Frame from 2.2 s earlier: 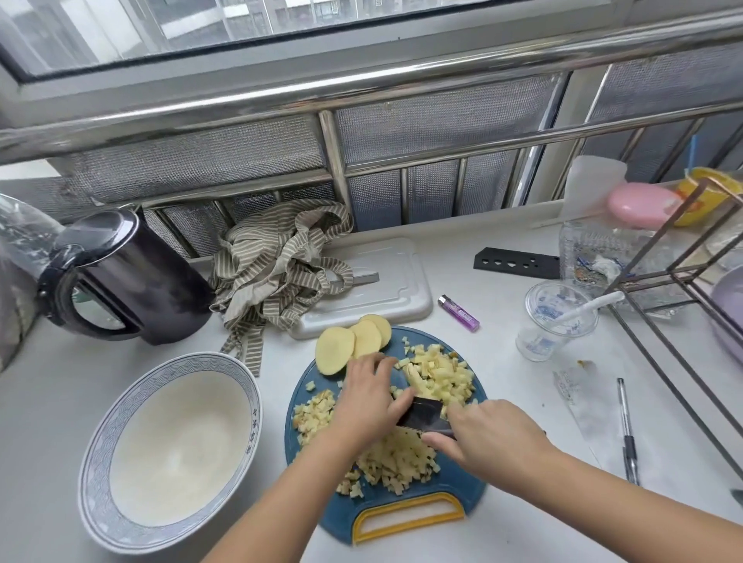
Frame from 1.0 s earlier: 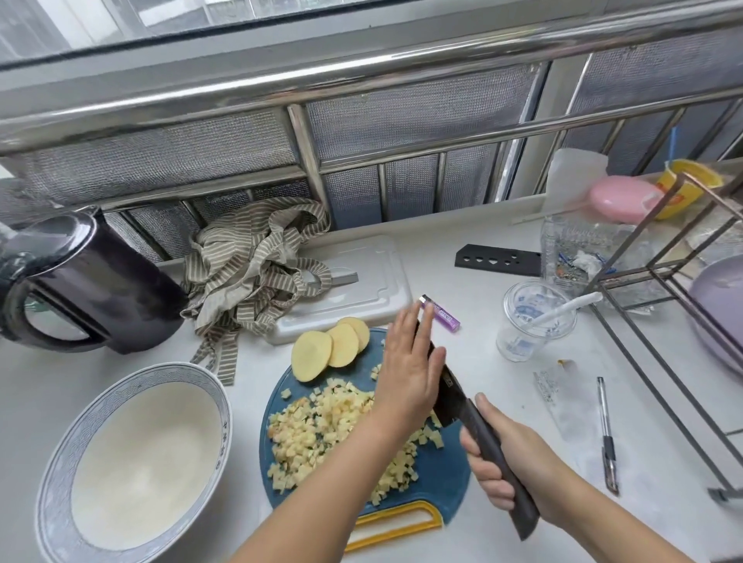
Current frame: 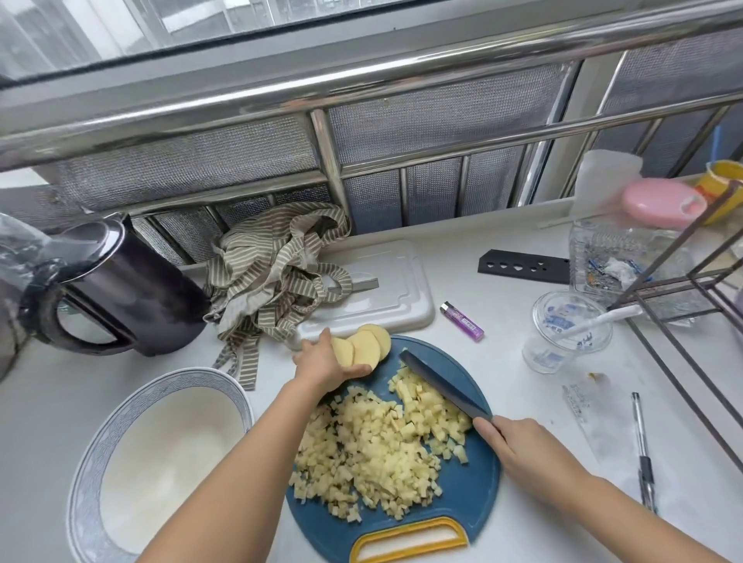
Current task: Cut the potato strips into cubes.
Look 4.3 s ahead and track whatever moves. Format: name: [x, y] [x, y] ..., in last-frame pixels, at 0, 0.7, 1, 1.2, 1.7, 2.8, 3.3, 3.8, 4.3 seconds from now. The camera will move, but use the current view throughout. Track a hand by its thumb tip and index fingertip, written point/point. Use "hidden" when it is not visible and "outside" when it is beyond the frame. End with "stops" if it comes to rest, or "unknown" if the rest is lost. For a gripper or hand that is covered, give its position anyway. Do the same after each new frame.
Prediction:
black kitchen knife: [460, 399] [465, 379] [450, 391] [443, 411] [460, 430] [467, 448] [502, 439] [538, 455] [536, 466]
stack of potato slices: [360, 348] [369, 344] [371, 344] [371, 343] [391, 339] [404, 331] [435, 336] [458, 367] [453, 379]
pile of diced potato: [381, 443] [387, 440] [385, 443] [382, 448] [396, 456] stops
left hand: [369, 367]/[325, 327] [383, 364]/[352, 327] [379, 363]/[355, 331] [382, 362]/[355, 332] [400, 359]/[379, 323] [420, 328]/[420, 335] [438, 326]/[441, 312] [468, 365]/[469, 337] [448, 411]/[460, 346]
right hand: [475, 418]/[493, 448] [484, 395]/[509, 417] [469, 405]/[490, 418] [466, 433]/[480, 442] [505, 466]/[510, 455] [484, 477]/[501, 523] [520, 477]/[541, 531] [550, 485]/[559, 546] [548, 487]/[554, 548]

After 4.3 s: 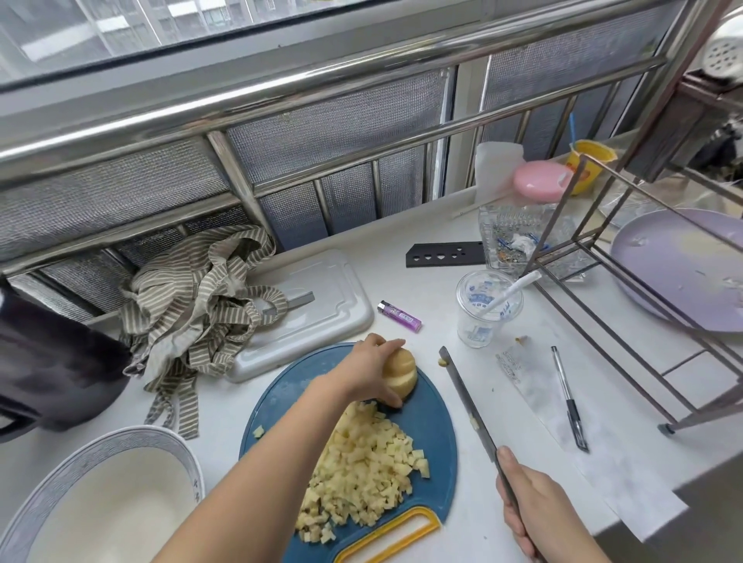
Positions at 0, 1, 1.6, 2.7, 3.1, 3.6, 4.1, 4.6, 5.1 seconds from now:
black kitchen knife: [483, 433] [374, 431] [385, 439] [444, 409] [444, 400] [442, 398] [441, 397] [438, 396] [434, 394]
stack of potato slices: [399, 373] [381, 389] [381, 389] [402, 367] [403, 371] [406, 370] [407, 369] [408, 372] [402, 373]
left hand: [401, 404]/[402, 340] [332, 412]/[334, 393] [275, 408]/[272, 399] [398, 407]/[381, 344] [405, 389]/[382, 351] [415, 386]/[390, 343] [416, 386]/[387, 346] [404, 368]/[371, 346] [384, 368]/[353, 362]
right hand: [496, 449]/[511, 503] [376, 409]/[388, 478] [393, 424]/[409, 491] [450, 415]/[462, 462] [452, 408]/[467, 452] [449, 408]/[464, 455] [449, 409]/[465, 453] [449, 410]/[469, 452] [443, 407]/[465, 446]

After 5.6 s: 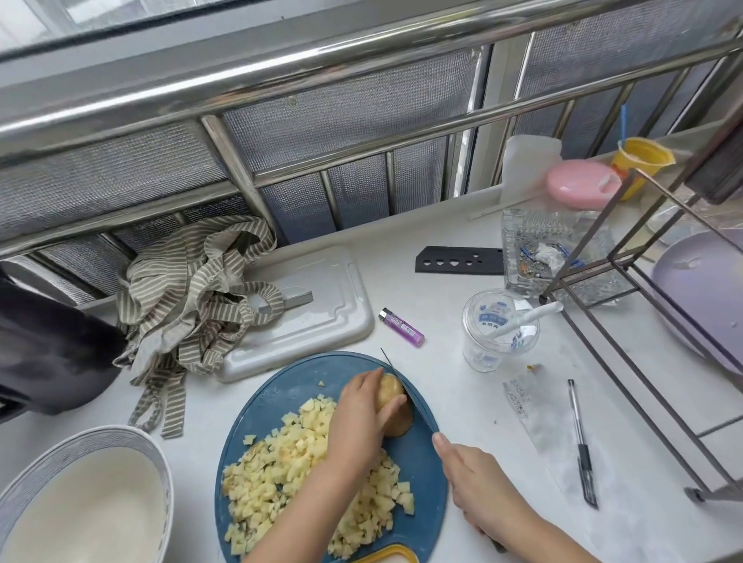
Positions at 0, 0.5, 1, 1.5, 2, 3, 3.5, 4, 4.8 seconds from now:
black kitchen knife: [424, 416] [425, 413] [423, 415] [421, 420] [418, 419] [419, 420] [414, 406] [407, 390] [414, 411]
left hand: [403, 388]/[380, 360] [399, 397]/[373, 359] [402, 402]/[369, 366] [401, 399]/[376, 364] [394, 404]/[384, 374] [390, 416]/[387, 394] [400, 412]/[392, 395] [408, 418]/[389, 392] [396, 414]/[387, 398]
right hand: [435, 430]/[458, 473] [436, 430]/[457, 474] [432, 432]/[453, 478] [430, 439]/[453, 487] [436, 442]/[465, 484] [442, 447]/[464, 481] [437, 423]/[470, 451] [424, 404]/[456, 433] [445, 432]/[479, 465]

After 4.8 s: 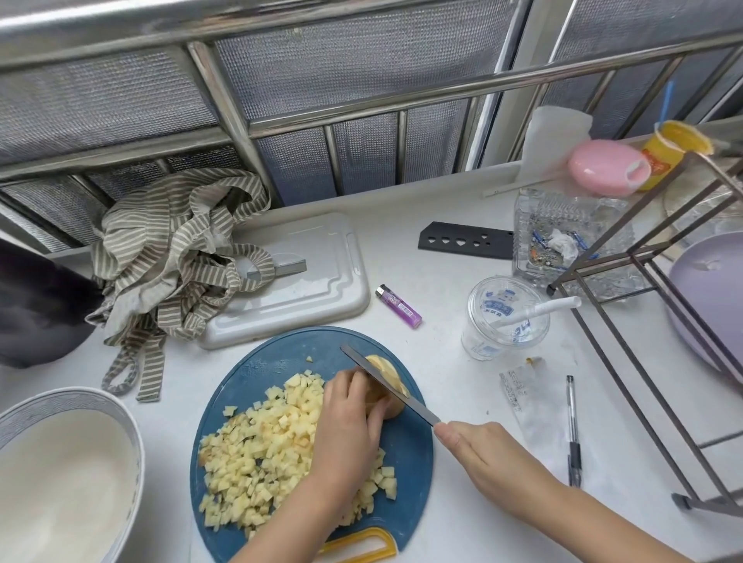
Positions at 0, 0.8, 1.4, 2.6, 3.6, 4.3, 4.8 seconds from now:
black kitchen knife: [406, 398] [406, 403] [396, 391] [391, 393] [398, 379] [390, 376] [392, 373]
right hand: [439, 425]/[469, 459] [440, 435]/[466, 465] [419, 413]/[452, 443] [423, 419]/[453, 451] [426, 397]/[460, 427] [408, 389]/[440, 421] [412, 378]/[445, 411]

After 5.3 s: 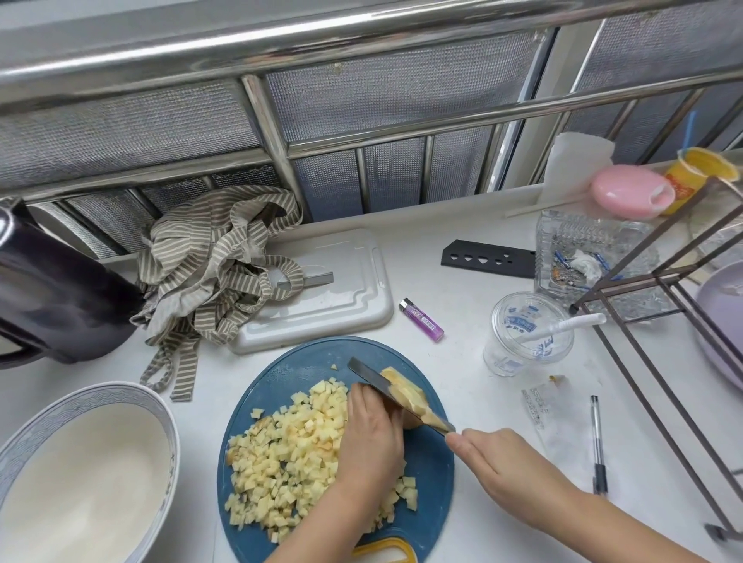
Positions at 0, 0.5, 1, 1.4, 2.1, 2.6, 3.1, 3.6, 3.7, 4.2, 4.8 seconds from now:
black kitchen knife: [412, 406] [412, 407] [405, 402] [404, 398] [397, 390] [403, 378] [424, 382] [423, 383] [422, 383] [439, 387] [444, 401]
left hand: [395, 406]/[385, 391] [392, 406]/[388, 392] [391, 410]/[387, 396] [396, 405]/[391, 404] [390, 402]/[388, 398] [401, 394]/[387, 388] [376, 353]/[371, 364] [422, 358]/[422, 366] [424, 358]/[421, 367] [410, 345]/[383, 371] [407, 364]/[390, 379]
right hand: [452, 435]/[482, 467] [445, 428]/[482, 465] [436, 424]/[474, 465] [432, 419]/[473, 458] [421, 401]/[454, 434] [418, 386]/[455, 418] [430, 371]/[471, 405] [424, 400]/[444, 404] [424, 397]/[446, 404] [459, 412]/[493, 423] [467, 424]/[489, 427]

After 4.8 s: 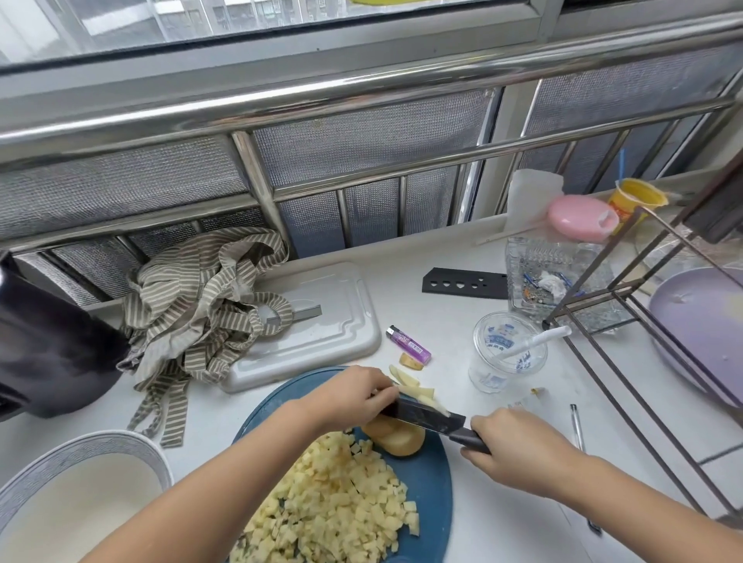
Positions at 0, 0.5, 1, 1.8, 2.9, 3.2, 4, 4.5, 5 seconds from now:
black kitchen knife: [437, 420] [443, 422] [428, 420] [459, 409] [448, 425] [451, 416] [423, 436] stops
left hand: [398, 387]/[383, 404] [396, 393]/[392, 386] [424, 397]/[427, 397] [363, 427]/[357, 412] [409, 437]/[374, 390] [424, 435]/[384, 392] [408, 443]/[390, 419] [390, 436]/[389, 415] [388, 432]/[388, 414]
right hand: [459, 441]/[481, 442] [472, 440]/[491, 437] [460, 437]/[484, 436] [478, 453]/[521, 474] [470, 450]/[519, 481] [473, 439]/[521, 468] [452, 452]/[501, 489] [452, 451]/[499, 486] [445, 450]/[487, 489]

